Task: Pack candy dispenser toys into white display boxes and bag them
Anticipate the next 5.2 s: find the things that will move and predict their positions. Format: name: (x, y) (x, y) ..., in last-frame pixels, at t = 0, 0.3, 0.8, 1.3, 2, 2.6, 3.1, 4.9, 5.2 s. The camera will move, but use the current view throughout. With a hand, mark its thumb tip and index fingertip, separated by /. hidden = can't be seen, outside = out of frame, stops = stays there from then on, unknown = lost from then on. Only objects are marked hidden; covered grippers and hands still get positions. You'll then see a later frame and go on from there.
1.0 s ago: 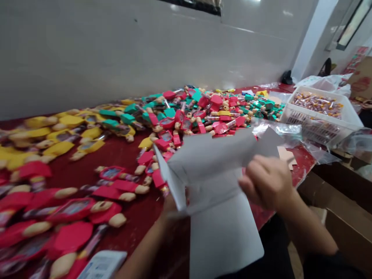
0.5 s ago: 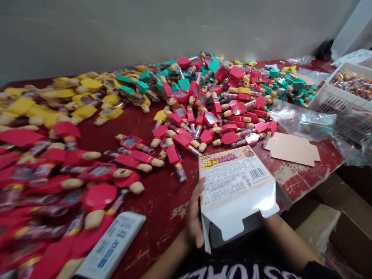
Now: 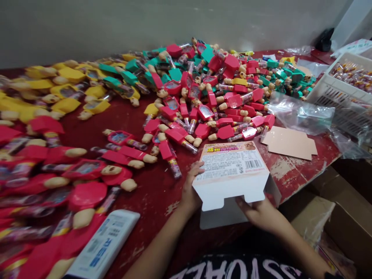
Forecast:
white printed display box: (231, 177) (232, 177) (230, 176) (231, 175) (228, 173) (196, 187) (212, 159) (207, 128) (207, 128)
tan cardboard insert: (289, 143) (289, 143) (289, 143) (289, 143) (289, 143) (289, 143) (289, 143) (247, 183) (246, 183)
left hand: (207, 181)/(204, 173) (206, 178)/(204, 171) (193, 183)/(206, 169) (220, 191)/(221, 169) (214, 186)/(205, 167) unknown
right hand: (238, 200)/(233, 181) (289, 218)/(284, 183) (258, 173)/(253, 165) (257, 200)/(251, 168) (249, 179)/(252, 165) (253, 206)/(262, 185) (270, 184)/(272, 166) (243, 222)/(246, 203) (272, 184)/(291, 166)

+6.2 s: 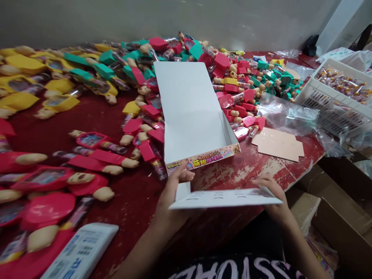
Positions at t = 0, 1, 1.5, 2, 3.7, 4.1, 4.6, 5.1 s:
tan cardboard insert: (226, 198) (225, 195) (222, 160) (235, 204) (180, 155) (184, 159) (188, 173) (199, 175)
left hand: (200, 194)/(185, 166) (204, 186)/(208, 188) unknown
right hand: (255, 197)/(251, 185) (251, 182)/(246, 187) (271, 199)/(283, 169) unknown

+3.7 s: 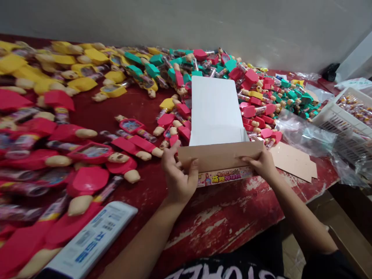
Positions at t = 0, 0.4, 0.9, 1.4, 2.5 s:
white printed display box: (216, 133) (216, 133) (216, 133) (216, 133) (241, 162)
tan cardboard insert: (220, 156) (219, 160) (218, 173) (226, 175) (232, 211)
left hand: (200, 165)/(176, 148) (221, 187)/(208, 158) (222, 197)/(210, 172) (228, 199)/(220, 173) (226, 217)/(224, 192)
right hand: (241, 159)/(253, 136) (233, 169)/(245, 142) (232, 193)/(228, 158) (244, 191)/(232, 161) (230, 192)/(228, 192)

